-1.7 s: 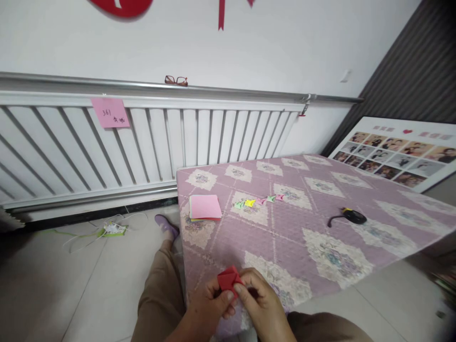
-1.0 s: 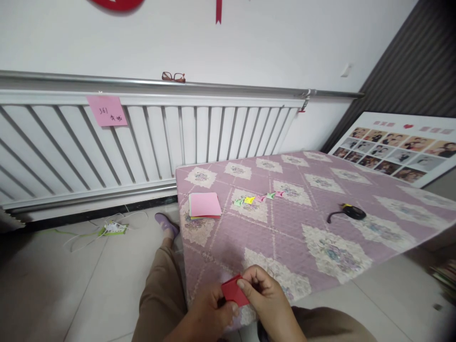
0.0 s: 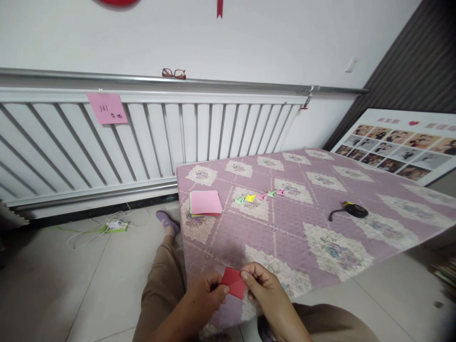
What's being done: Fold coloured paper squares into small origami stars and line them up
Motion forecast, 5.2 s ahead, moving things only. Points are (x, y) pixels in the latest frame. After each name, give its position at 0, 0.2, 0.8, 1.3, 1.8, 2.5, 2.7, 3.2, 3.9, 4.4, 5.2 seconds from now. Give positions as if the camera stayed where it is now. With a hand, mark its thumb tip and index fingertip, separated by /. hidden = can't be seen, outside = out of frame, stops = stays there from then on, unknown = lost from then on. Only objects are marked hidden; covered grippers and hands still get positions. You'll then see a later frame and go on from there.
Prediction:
red origami paper: (234, 283) (232, 283) (232, 266) (233, 263) (234, 264) (233, 264) (233, 264) (232, 264) (233, 257) (228, 263) (234, 264)
left hand: (227, 289)/(225, 296) (224, 286)/(220, 296) (223, 270)/(222, 277) (225, 273)/(230, 260) (228, 286)/(232, 269) (232, 281)/(232, 269) (233, 281)/(232, 267) (230, 284)/(232, 268) (224, 282)/(231, 267) (224, 282)/(230, 269) (223, 284)/(229, 271)
right hand: (240, 268)/(242, 280) (239, 272)/(242, 283) (239, 259)/(244, 270) (239, 256)/(239, 263) (242, 257)/(239, 256) (225, 244)/(227, 233) (226, 244)/(228, 232) (237, 246)/(237, 235) (230, 289)/(224, 261) (226, 280)/(225, 254) (245, 282)/(240, 265)

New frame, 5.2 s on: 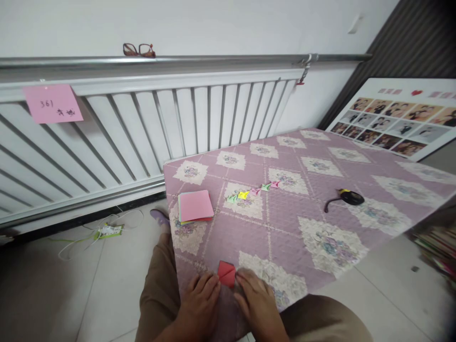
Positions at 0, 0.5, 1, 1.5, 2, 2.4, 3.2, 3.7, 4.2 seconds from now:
red origami paper: (227, 274) (226, 272) (225, 273) (226, 273) (225, 279) (223, 286) stops
left hand: (215, 299)/(222, 284) (215, 298)/(222, 285) (215, 295)/(222, 285) (219, 268)/(226, 264) (219, 275)/(220, 272) (215, 283)/(215, 279) (213, 282)/(216, 281) (215, 281)/(214, 286) (214, 288)/(214, 292)
right hand: (239, 293)/(233, 273) (233, 272)/(231, 266) (232, 267)/(231, 268) (233, 268)/(231, 270) (233, 273)/(228, 264) (231, 283)/(227, 278) (230, 284)/(230, 287) (228, 284)/(227, 289) (228, 291)/(226, 294)

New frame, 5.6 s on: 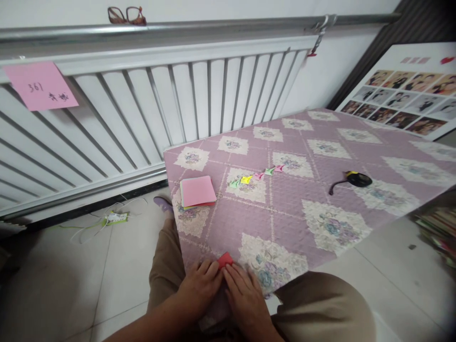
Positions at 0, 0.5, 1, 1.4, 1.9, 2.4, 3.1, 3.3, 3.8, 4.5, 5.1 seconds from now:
left hand: (220, 285)/(225, 270) (211, 281)/(220, 266) (219, 264)/(218, 262) (219, 264)/(218, 259) (221, 270)/(221, 268) (222, 261)/(222, 265) (219, 270)/(219, 275) (219, 268)/(218, 273) (219, 265)/(217, 269) (220, 265)/(217, 266) (226, 274)/(232, 269)
right hand: (230, 283)/(223, 271) (229, 292)/(223, 274) (232, 269)/(230, 266) (234, 266)/(233, 261) (235, 269)/(231, 266) (236, 261)/(235, 266) (237, 270)/(235, 274) (237, 266)/(236, 272) (235, 265)/(238, 271) (235, 265)/(239, 272) (242, 266)/(242, 271)

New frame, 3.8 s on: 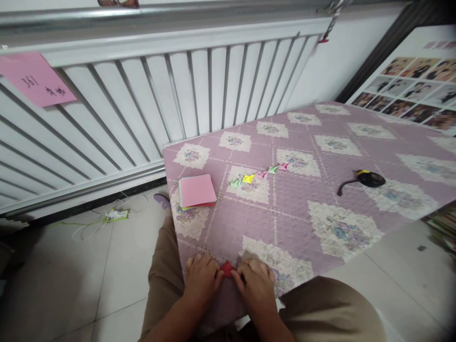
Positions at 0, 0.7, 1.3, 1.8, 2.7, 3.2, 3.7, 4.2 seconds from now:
left hand: (218, 269)/(216, 274) (219, 269)/(216, 270) (226, 280)/(232, 275) (224, 279)/(230, 275) (222, 276)/(227, 272) (213, 287)/(220, 275) (216, 279)/(217, 279) (222, 272)/(225, 272)
right hand: (235, 270)/(238, 276) (235, 270)/(239, 277) (242, 271)/(242, 276) (244, 294)/(234, 277) (236, 296)/(228, 275) (229, 294)/(224, 276) (234, 276)/(229, 271) (233, 275)/(229, 274)

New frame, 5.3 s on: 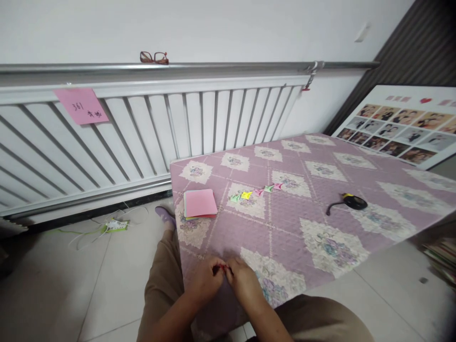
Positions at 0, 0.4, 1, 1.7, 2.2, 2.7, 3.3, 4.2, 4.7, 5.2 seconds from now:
red origami paper: (224, 269) (223, 270) (224, 278) (230, 273) (230, 273) (227, 268) (230, 274) (231, 274) (228, 277) (226, 279)
left hand: (220, 271)/(227, 270) (221, 267)/(227, 273) (222, 272)/(232, 283) (227, 279)/(233, 264) (231, 279)/(225, 282) unknown
right hand: (229, 267)/(225, 271) (227, 268)/(224, 272) (229, 276)/(226, 283) (232, 283)/(231, 287) (233, 276)/(230, 284) (231, 269)/(234, 269) (232, 262)/(234, 271) (234, 262)/(235, 277) (230, 272)/(229, 280) (234, 284)/(227, 283)

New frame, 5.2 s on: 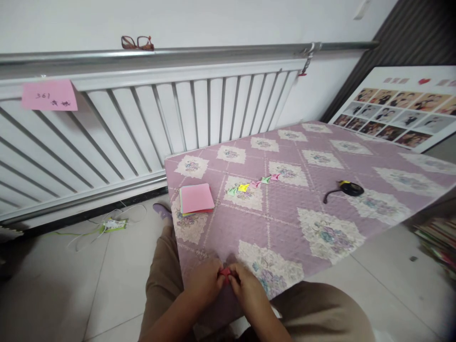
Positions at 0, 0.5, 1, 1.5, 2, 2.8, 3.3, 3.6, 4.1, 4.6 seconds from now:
red origami paper: (225, 273) (225, 272) (224, 272) (224, 274) (225, 276) (227, 280) (225, 285) stops
left hand: (221, 276)/(222, 275) (219, 273)/(221, 273) (218, 271)/(220, 272) (218, 270)/(219, 271) (219, 275)/(220, 274) (223, 273)/(224, 271) (218, 286)/(222, 283) (217, 283)/(221, 282) stops
right hand: (233, 278)/(226, 277) (234, 275)/(228, 274) (234, 275)/(229, 274) (232, 278)/(230, 277) (228, 276)/(231, 279) (229, 274)/(229, 274) (232, 289)/(229, 290) (234, 285)/(228, 287) (234, 284)/(229, 285) (231, 282)/(228, 284)

